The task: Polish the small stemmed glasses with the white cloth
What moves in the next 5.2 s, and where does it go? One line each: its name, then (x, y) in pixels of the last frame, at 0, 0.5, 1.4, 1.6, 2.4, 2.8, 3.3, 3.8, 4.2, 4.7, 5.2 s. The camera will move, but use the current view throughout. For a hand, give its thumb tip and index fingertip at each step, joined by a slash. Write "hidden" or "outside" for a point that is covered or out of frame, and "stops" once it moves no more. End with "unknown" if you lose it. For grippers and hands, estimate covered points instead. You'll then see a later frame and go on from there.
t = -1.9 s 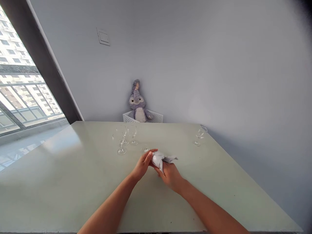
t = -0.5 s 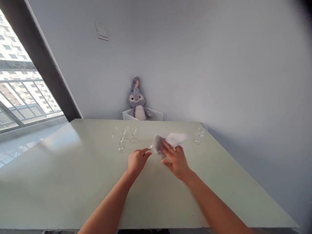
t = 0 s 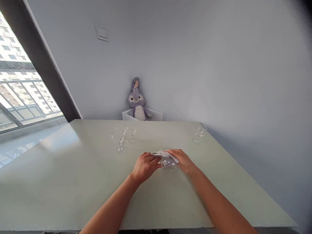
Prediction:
white cloth: (167, 157) (158, 148) (154, 154) (153, 154) (150, 176) (150, 176) (150, 176) (150, 176) (146, 182) (156, 164) (156, 165)
small stemmed glass: (166, 162) (164, 149) (144, 152) (137, 148) (173, 145) (188, 135) stops
small stemmed glass: (133, 133) (133, 133) (133, 133) (133, 133) (133, 133) (133, 133) (133, 133) (133, 133) (135, 132) (140, 138) (145, 142)
left hand: (161, 165)/(161, 160) (156, 158)/(159, 151) (146, 147)/(142, 144) (138, 143)/(133, 141) (165, 166)/(156, 146) (156, 155)/(149, 142) (144, 147)/(141, 143) (138, 135)/(128, 136) (135, 132)/(134, 132) (138, 137)/(139, 138) (141, 142)/(143, 138)
right hand: (169, 149)/(167, 156) (160, 157)/(155, 155) (156, 167)/(152, 162) (157, 165)/(152, 160) (169, 149)/(168, 149) (185, 138)/(184, 138) (187, 140)/(190, 138) (170, 151)/(168, 151) (147, 177)/(143, 161) (161, 156)/(160, 157) (161, 155)/(159, 152)

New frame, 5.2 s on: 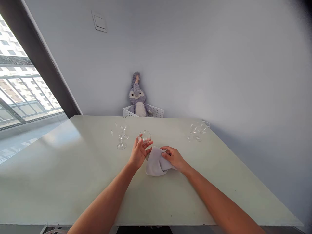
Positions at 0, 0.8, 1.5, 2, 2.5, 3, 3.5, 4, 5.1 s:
white cloth: (157, 162) (173, 154) (178, 150) (162, 154) (159, 161) (164, 166) (160, 157) (165, 152) (172, 139)
small stemmed glass: (145, 139) (144, 140) (145, 140) (155, 146) (155, 148) (153, 150) (156, 148) (160, 147) (151, 137)
left hand: (141, 139)/(143, 135) (143, 139)/(142, 134) (152, 146)/(143, 133) (157, 150)/(154, 139) (157, 152)/(160, 143) (159, 157)/(163, 145) (158, 154)/(160, 143) (154, 148)/(155, 140) (145, 146)/(146, 145)
right hand: (162, 152)/(160, 149) (178, 139)/(177, 141) (187, 139)/(182, 140) (160, 157)/(157, 149) (165, 151)/(158, 154) (167, 148)/(162, 155) (164, 152)/(159, 158) (161, 156)/(161, 156) (170, 151)/(166, 141)

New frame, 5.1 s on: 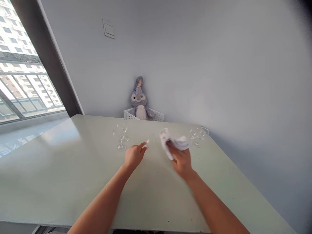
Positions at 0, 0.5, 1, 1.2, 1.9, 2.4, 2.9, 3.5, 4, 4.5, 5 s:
white cloth: (172, 143) (164, 148) (164, 157) (163, 156) (155, 158) (158, 171) (161, 172) (161, 172) (161, 172) (157, 168) (175, 187)
small stemmed glass: (152, 140) (162, 149) (165, 145) (155, 150) (144, 143) (155, 155) (194, 140) (205, 142) stops
small stemmed glass: (119, 137) (119, 137) (119, 137) (119, 137) (119, 137) (119, 137) (119, 137) (119, 137) (119, 136) (120, 137) (127, 137)
left hand: (145, 149)/(146, 148) (156, 154)/(157, 149) (159, 156)/(161, 147) (160, 155)/(157, 146) (151, 147)/(143, 140) (162, 161)/(155, 148) (166, 168)/(162, 151) (164, 163)/(161, 151) (118, 142)/(118, 142) (111, 140)/(120, 138) (121, 138)/(126, 139)
right hand: (170, 155)/(166, 145) (169, 149)/(165, 149) (163, 153)/(160, 154) (159, 158)/(158, 159) (160, 157)/(154, 160) (161, 159)/(161, 153) (184, 145)/(184, 144) (200, 146)/(200, 149) (187, 154)/(187, 156) (160, 167)/(160, 169) (176, 154)/(174, 155)

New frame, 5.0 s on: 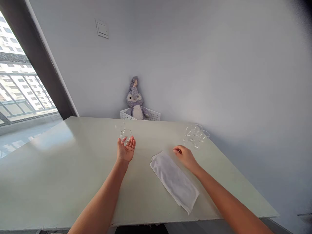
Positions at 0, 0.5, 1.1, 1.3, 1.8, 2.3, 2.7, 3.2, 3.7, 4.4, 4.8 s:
white cloth: (174, 181) (162, 159) (157, 158) (158, 159) (161, 156) (155, 160) (158, 164) (157, 164) (160, 161) (163, 156) (167, 144)
small stemmed glass: (126, 136) (144, 141) (149, 147) (151, 148) (152, 148) (153, 150) (155, 150) (154, 152) (155, 151) (157, 152) (149, 140)
left hand: (120, 138)/(126, 139) (138, 141)/(140, 140) (153, 149)/(149, 142) (155, 152)/(152, 143) (151, 148)/(150, 142) (153, 151)/(154, 144) (155, 153)/(157, 144) (157, 154)/(159, 146) (157, 153)/(159, 146) (154, 154)/(154, 152) (143, 147)/(141, 151)
right hand: (174, 151)/(172, 152) (165, 145)/(163, 148) (166, 147)/(159, 149) (161, 153)/(158, 152) (163, 152)/(161, 154) (158, 161)/(154, 154) (163, 151)/(158, 156) (163, 150)/(159, 155) (166, 148)/(161, 152) (165, 150)/(161, 156) (167, 155)/(163, 151)

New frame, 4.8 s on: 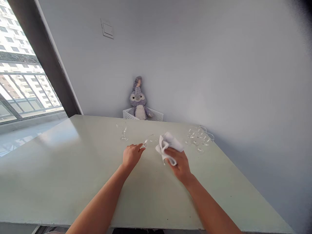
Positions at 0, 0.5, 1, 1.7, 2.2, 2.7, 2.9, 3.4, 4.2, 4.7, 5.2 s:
white cloth: (168, 146) (167, 149) (158, 150) (159, 176) (159, 176) (159, 176) (159, 176) (154, 170) (167, 159) (167, 159) (150, 144)
small stemmed glass: (150, 140) (166, 158) (160, 145) (171, 151) (195, 139) stops
small stemmed glass: (123, 131) (123, 131) (123, 131) (123, 131) (123, 131) (123, 131) (123, 131) (122, 131) (141, 136) (147, 139) (145, 143)
left hand: (143, 148)/(142, 152) (158, 161)/(158, 159) (155, 154)/(154, 159) (161, 158)/(165, 150) (138, 143)/(132, 139) (123, 139)/(120, 137) (115, 136)/(118, 136) (116, 130)/(122, 130) (135, 136)/(139, 134) (142, 141)/(144, 135) (144, 142)/(146, 135)
right hand: (167, 157)/(164, 153) (171, 147)/(166, 149) (160, 155)/(155, 155) (159, 155)/(157, 152) (189, 144)/(189, 144) (198, 152)/(196, 151) (200, 150)/(199, 152) (145, 183)/(148, 163) (176, 146)/(173, 152) (181, 141)/(172, 142) (149, 154)/(148, 140)

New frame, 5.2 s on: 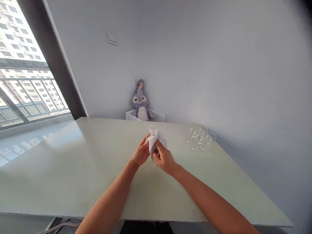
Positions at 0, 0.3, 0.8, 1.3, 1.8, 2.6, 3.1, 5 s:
white cloth: (156, 142) (159, 147) (163, 152) (156, 156) (161, 155) (161, 155) (161, 155) hidden
small stemmed glass: (151, 141) (153, 146) (157, 149) (153, 151) (156, 148) (156, 150) (157, 150) (165, 149)
left hand: (148, 141)/(150, 135) (154, 147)/(157, 140) (157, 146)/(161, 144) (154, 143)/(159, 142) (158, 150)/(159, 141) (156, 145)/(159, 144) (156, 146)/(159, 146) (161, 153)/(160, 148)
right hand: (154, 152)/(152, 139) (156, 153)/(155, 154) (159, 154)/(159, 157) (154, 164)/(154, 164) (161, 155)/(159, 156) (158, 158)/(159, 159) (158, 158)/(159, 160) unknown

